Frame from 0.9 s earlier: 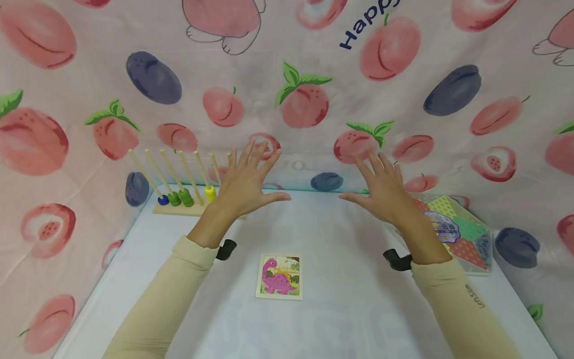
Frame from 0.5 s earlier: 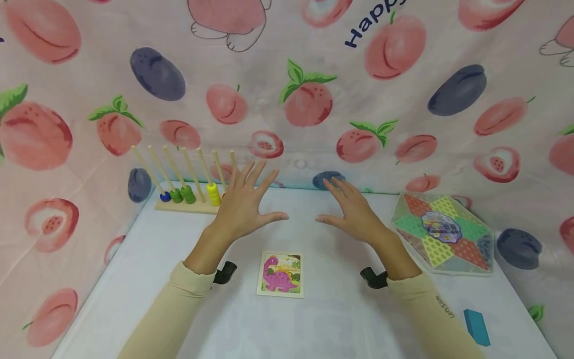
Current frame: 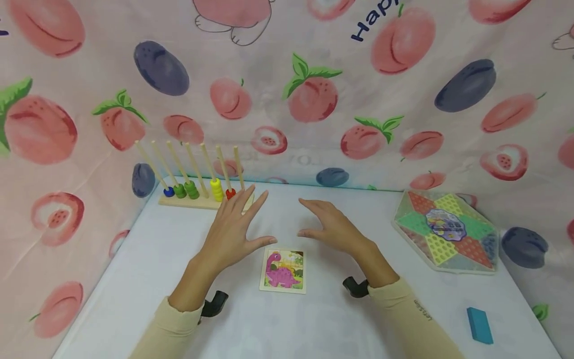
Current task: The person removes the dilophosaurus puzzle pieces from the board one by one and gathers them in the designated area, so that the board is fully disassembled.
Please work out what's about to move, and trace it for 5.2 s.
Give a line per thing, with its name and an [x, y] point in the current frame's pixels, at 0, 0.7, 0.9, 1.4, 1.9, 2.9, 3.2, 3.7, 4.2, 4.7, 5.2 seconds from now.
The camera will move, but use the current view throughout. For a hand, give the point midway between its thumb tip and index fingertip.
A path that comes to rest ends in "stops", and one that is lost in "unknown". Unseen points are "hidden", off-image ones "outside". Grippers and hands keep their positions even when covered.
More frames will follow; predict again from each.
puzzle piece with pink dinosaur head: [274, 257] [274, 257] [274, 257] [274, 257] [274, 257] [274, 257] [275, 246] [277, 242] [279, 241] [298, 222] [323, 223]
left hand: [273, 216] [265, 273] [268, 281] [270, 283] [270, 283] [272, 271] stops
right hand: [299, 218] [279, 251] [277, 254] [277, 254] [276, 254] [278, 244] [278, 244] [278, 244] [277, 241] [296, 225] [322, 225]

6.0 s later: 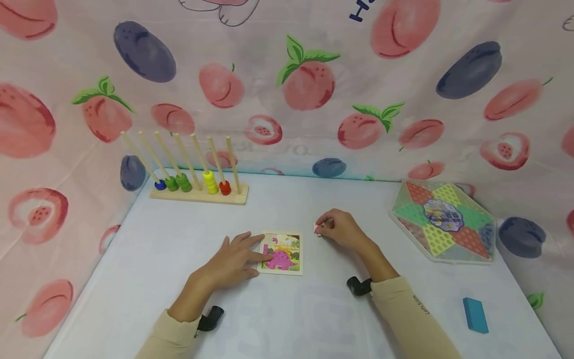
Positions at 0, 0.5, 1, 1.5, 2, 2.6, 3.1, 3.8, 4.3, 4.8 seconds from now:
right hand: [318, 229] [318, 229] [319, 229] [319, 229] [308, 222] [285, 235] [278, 242] stops

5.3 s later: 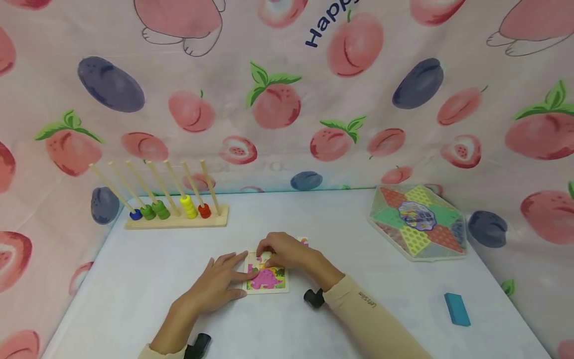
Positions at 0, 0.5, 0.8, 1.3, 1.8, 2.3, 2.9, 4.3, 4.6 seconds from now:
cream puzzle piece with pink tab: [265, 256] [265, 256] [265, 254] [282, 223] [315, 221] [323, 235] stops
right hand: [263, 262] [262, 261] [261, 258] [279, 227] [314, 225] [324, 235] [321, 239] [321, 240] [317, 237]

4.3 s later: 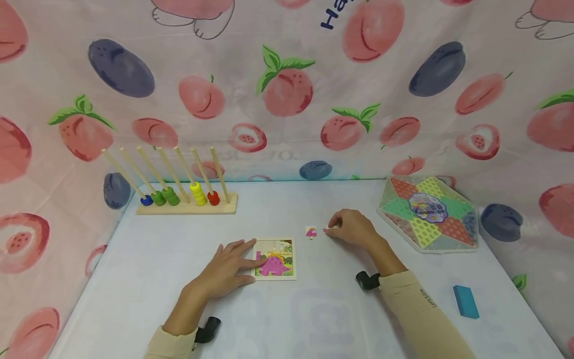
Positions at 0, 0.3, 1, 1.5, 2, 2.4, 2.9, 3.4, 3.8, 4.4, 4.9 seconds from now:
right hand: [329, 231] [326, 228] [286, 242] [280, 252] [284, 253] [285, 253] [285, 253] [285, 252] stops

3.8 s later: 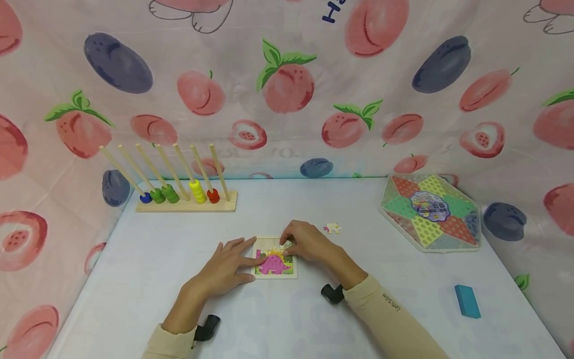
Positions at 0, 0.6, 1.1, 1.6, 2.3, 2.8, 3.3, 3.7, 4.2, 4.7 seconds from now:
puzzle piece with brown and green foliage: [288, 243] [288, 243] [290, 239] [312, 223] [354, 218] [354, 228] stops
right hand: [284, 250] [283, 250] [284, 246] [309, 224] [353, 218] [353, 227] stops

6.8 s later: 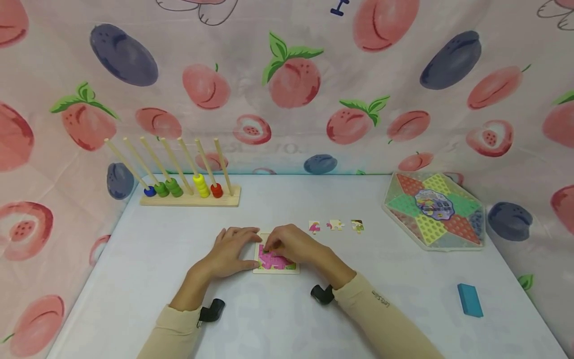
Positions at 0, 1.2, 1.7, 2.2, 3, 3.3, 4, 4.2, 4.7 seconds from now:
puzzle piece with pink dinosaur neck: [265, 251] [264, 250] [274, 237] [310, 215] [316, 245] stops
right hand: [269, 253] [269, 254] [277, 245] [309, 221] [318, 247] stops

